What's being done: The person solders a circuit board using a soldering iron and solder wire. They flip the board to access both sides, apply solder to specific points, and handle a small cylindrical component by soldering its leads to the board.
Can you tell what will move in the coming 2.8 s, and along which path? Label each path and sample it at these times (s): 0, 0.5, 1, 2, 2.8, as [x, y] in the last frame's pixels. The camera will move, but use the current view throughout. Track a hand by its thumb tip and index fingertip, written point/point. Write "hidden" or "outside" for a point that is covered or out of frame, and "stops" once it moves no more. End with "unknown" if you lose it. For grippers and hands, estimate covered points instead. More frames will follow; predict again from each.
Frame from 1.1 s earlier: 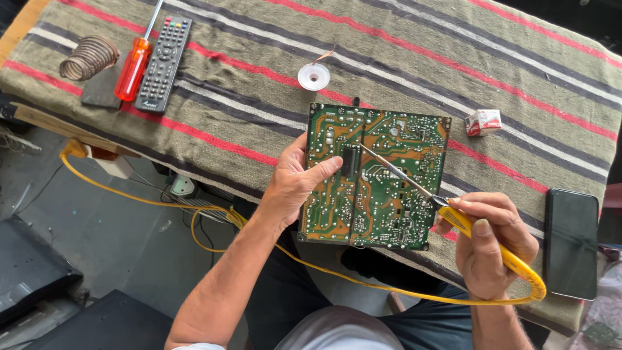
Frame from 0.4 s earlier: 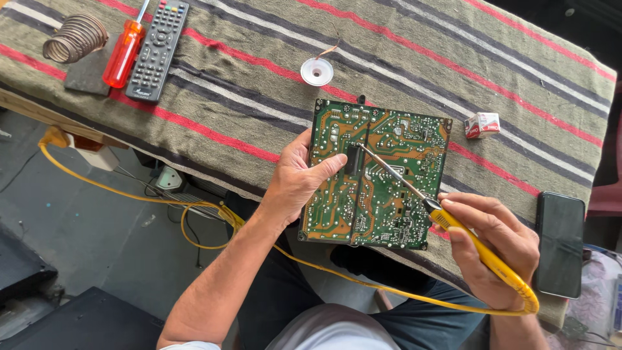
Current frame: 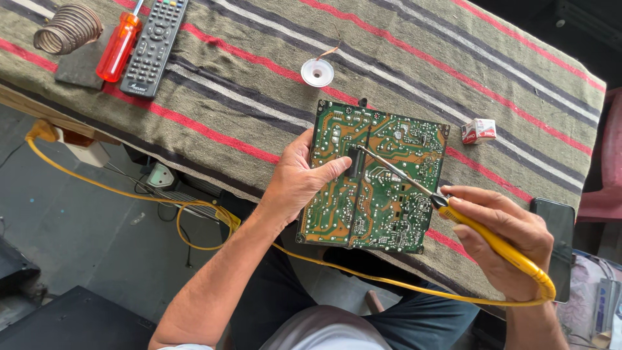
green circuit board: [373, 176] [371, 175] [372, 176] [358, 171] [416, 139]
yellow soldering iron: [457, 216] [457, 216] [457, 222] [585, 172] [525, 132]
left hand: [349, 161]/[348, 137] [347, 159]/[348, 137] [348, 160]/[351, 137] [311, 176]/[318, 161] [370, 169]/[378, 165]
right hand: [453, 226]/[455, 199] [449, 230]/[446, 210] [449, 237]/[442, 217] [584, 193]/[605, 151] [490, 127]/[514, 116]

